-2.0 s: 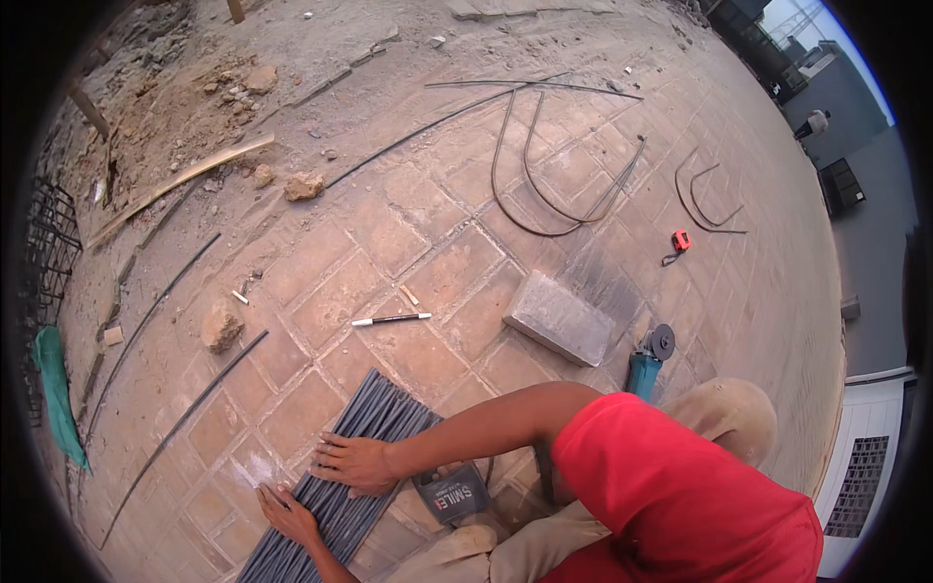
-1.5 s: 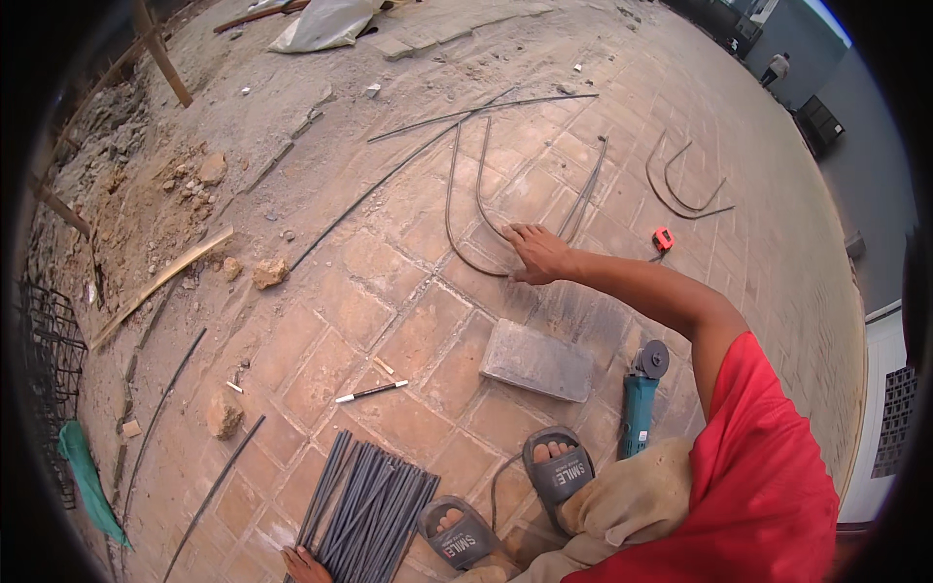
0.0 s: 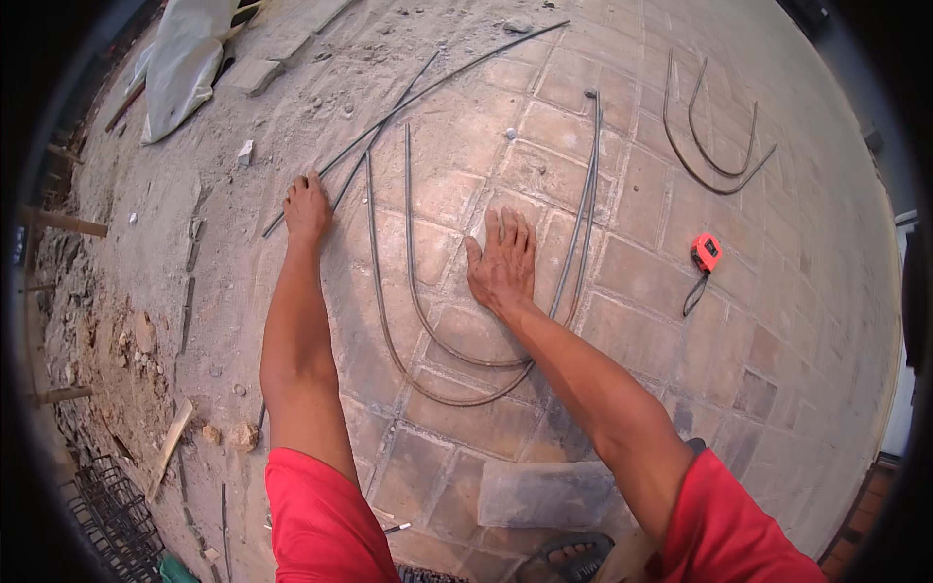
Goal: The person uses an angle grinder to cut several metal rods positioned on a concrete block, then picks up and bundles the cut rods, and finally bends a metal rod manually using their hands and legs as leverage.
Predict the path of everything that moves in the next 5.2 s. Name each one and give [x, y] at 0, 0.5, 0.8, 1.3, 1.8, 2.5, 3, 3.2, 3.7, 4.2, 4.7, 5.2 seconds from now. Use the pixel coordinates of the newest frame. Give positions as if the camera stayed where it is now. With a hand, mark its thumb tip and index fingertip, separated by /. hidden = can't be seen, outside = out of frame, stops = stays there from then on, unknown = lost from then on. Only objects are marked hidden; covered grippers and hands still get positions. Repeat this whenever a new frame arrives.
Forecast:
pair of long straight steel rods: [357, 153] [354, 171] [326, 234] [305, 258] [329, 550] outside outside outside outside outside outside outside
left hand: [319, 197]/[311, 174] [317, 218]/[314, 205] [322, 278]/[302, 270] [309, 274]/[300, 275] [342, 554]/[349, 563] outside outside outside outside outside outside outside
right hand: [469, 241]/[494, 211] [471, 243]/[496, 211] [468, 243]/[491, 211] [480, 233]/[501, 202] [479, 210]/[503, 178] unknown

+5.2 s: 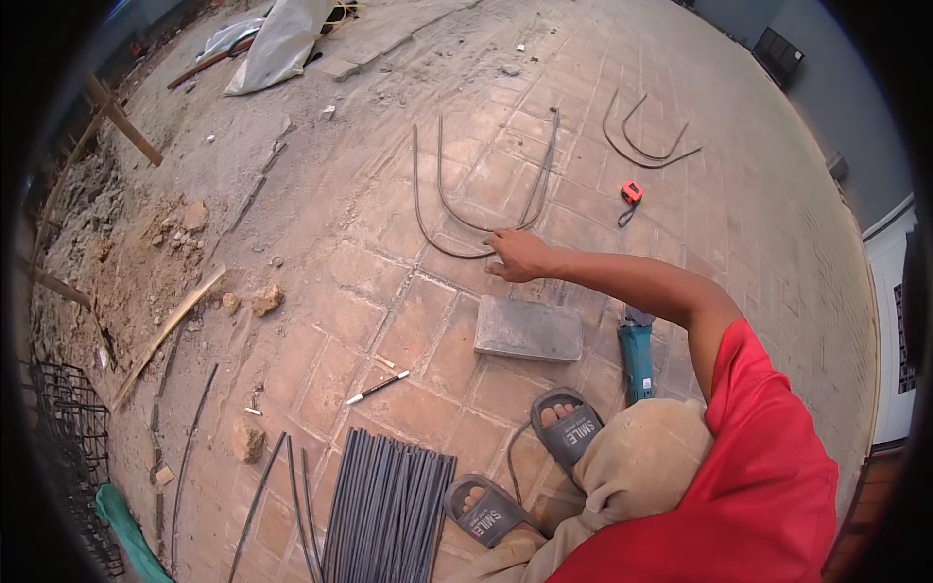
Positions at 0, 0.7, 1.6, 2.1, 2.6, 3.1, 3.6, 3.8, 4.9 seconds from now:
pair of long straight steel rods: [305, 532] [300, 562] outside stops
larger bent steel rod: [459, 257] [482, 244] outside hidden hidden hidden hidden hidden hidden
smaller U-shaped steel rod: [493, 230] [490, 241] [502, 13] hidden hidden hidden hidden hidden hidden
left hand: outside outside/[325, 565] outside outside unknown
right hand: [489, 277]/[486, 246] [479, 251]/[479, 243] [507, 42]/[541, 50] unknown

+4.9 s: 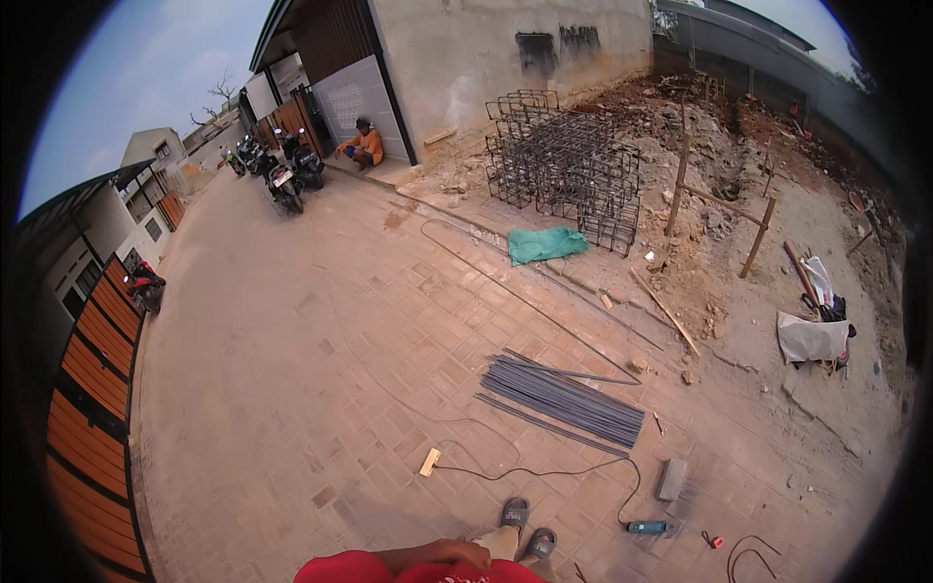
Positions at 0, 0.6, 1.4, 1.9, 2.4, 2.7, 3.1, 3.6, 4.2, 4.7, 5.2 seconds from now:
larger bent steel rod: [580, 574] outside outside outside outside outside outside outside outside stops
smaller U-shaped steel rod: [583, 576] outside outside outside outside outside outside outside outside stops
left hand: [490, 578]/[482, 571] [501, 556]/[496, 553] [414, 537]/[414, 536] [502, 541]/[499, 539] outside outside outside outside outside outside unknown
right hand: [605, 556]/[609, 566] outside outside outside outside outside outside outside outside outside outside

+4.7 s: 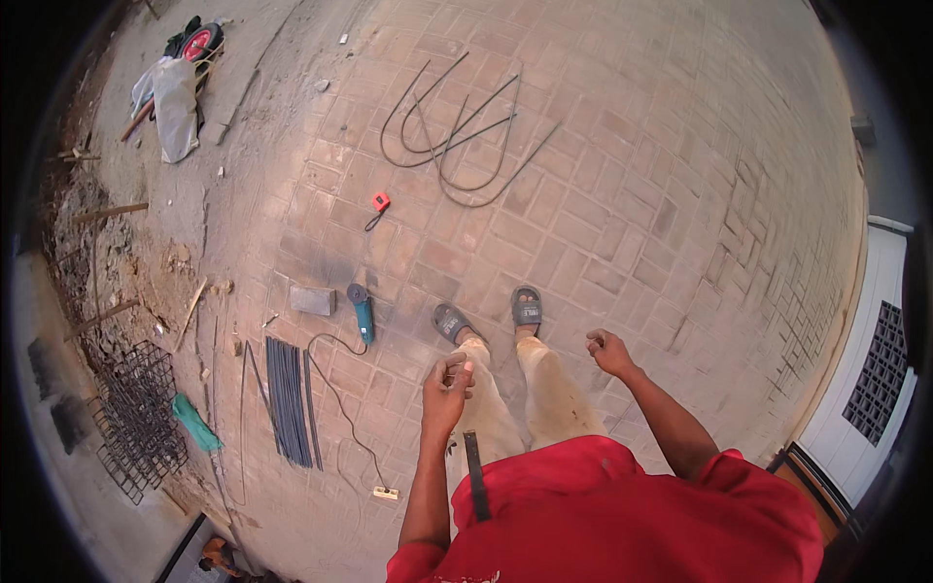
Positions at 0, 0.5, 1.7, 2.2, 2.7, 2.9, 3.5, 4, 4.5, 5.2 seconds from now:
larger bent steel rod: [466, 206] [466, 206] [466, 206] [460, 199] [445, 195] [438, 191] [436, 188] [463, 205] [484, 246] [473, 267]
left hand: [470, 364]/[464, 357] [477, 254]/[467, 144] [545, 226]/[548, 231] [553, 240]/[557, 247] [551, 242]/[554, 249] [550, 242]/[553, 247] [537, 229]/[541, 235] [481, 233]/[480, 240] [543, 170]/[528, 169] [554, 237]/[550, 229]
right hand: [587, 345]/[588, 337] [614, 287]/[615, 283] [460, 144]/[463, 143] [455, 134]/[457, 137] [453, 141]/[455, 143] [437, 134]/[444, 136] [436, 131]/[443, 136] [462, 164]/[462, 172] [516, 225]/[515, 227] [562, 234]/[565, 230]

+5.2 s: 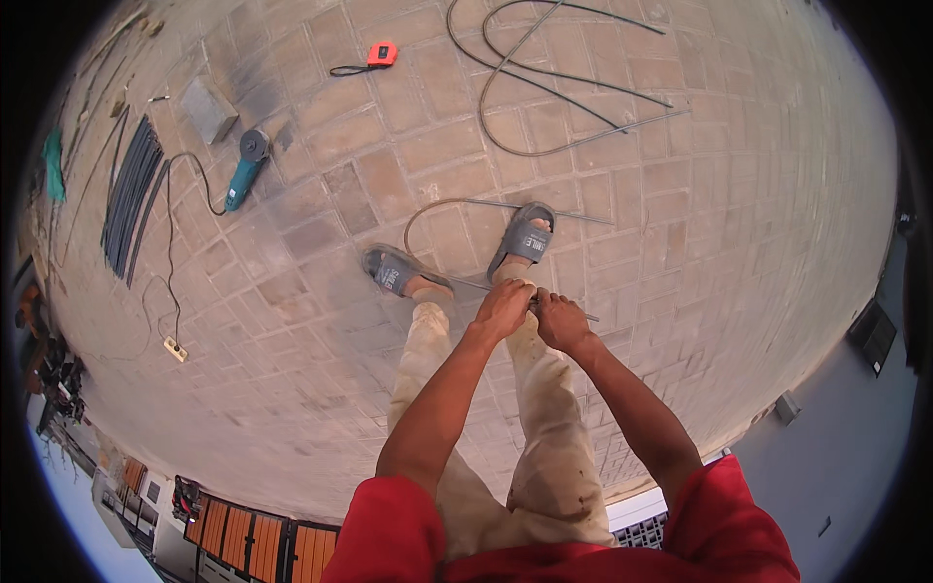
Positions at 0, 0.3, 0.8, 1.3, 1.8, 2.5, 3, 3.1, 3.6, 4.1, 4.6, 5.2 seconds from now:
larger bent steel rod: [407, 236] [430, 243] [426, 250] [415, 247] [399, 250] [378, 245] [360, 266] [360, 262] [394, 281] [398, 274] [390, 288] [376, 282]
left hand: [525, 303]/[530, 289] [459, 370]/[445, 341] [486, 418]/[450, 404] [486, 419]/[460, 405] [467, 425]/[444, 408] [476, 443]/[478, 428] [480, 427]/[456, 412] [483, 427]/[461, 413] [449, 429]/[434, 416] [474, 417]/[458, 409] [490, 407]/[473, 402] [477, 412]/[462, 407]
right hand: [537, 309]/[543, 305] [560, 300]/[571, 299] [563, 284]/[579, 280] [532, 302]/[562, 321] [474, 340]/[490, 363] [330, 319]/[318, 338] [352, 336]/[342, 351] [349, 335]/[341, 350] [403, 357]/[400, 373] [413, 327]/[410, 331] [401, 351]/[395, 345] [328, 326]/[348, 319]

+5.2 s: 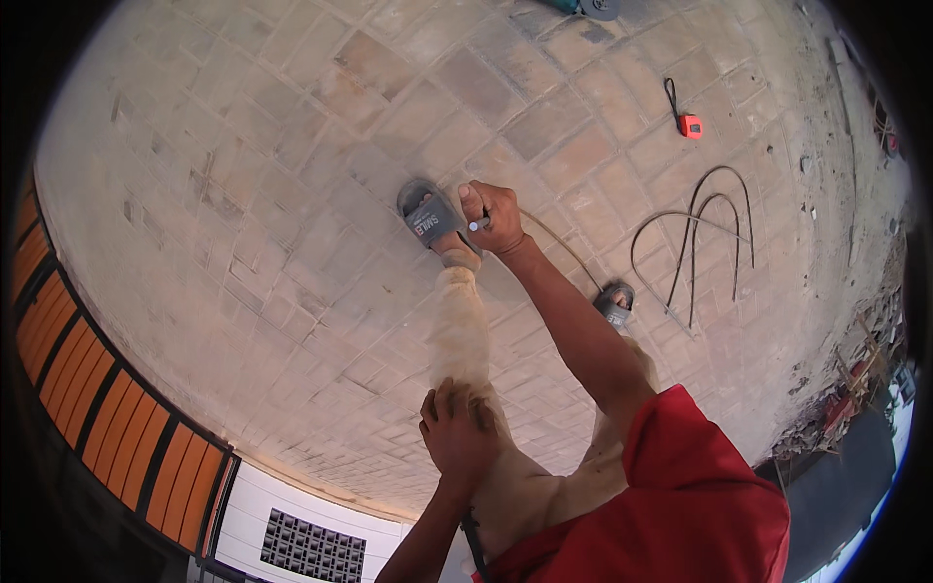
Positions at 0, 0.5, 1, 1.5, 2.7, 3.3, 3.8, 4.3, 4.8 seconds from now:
larger bent steel rod: [519, 210] [510, 211] [511, 231] [496, 227] [480, 219] [473, 216] [512, 233] [561, 225] [656, 278]
left hand: [485, 408]/[466, 390] [469, 399]/[448, 380] [501, 304]/[475, 271] [478, 237]/[460, 225] [436, 205]/[437, 205] [424, 194]/[431, 200] [415, 233]/[432, 240] [507, 108]/[502, 141] [711, 137]/[687, 161]
right hand: [463, 187]/[477, 206] [512, 113]/[521, 140] [459, 258]/[465, 260] [402, 246]/[407, 245] [367, 212]/[371, 217] [362, 192]/[367, 199] [363, 269]/[368, 266] [569, 252]/[593, 234] [644, 305]/[650, 303]

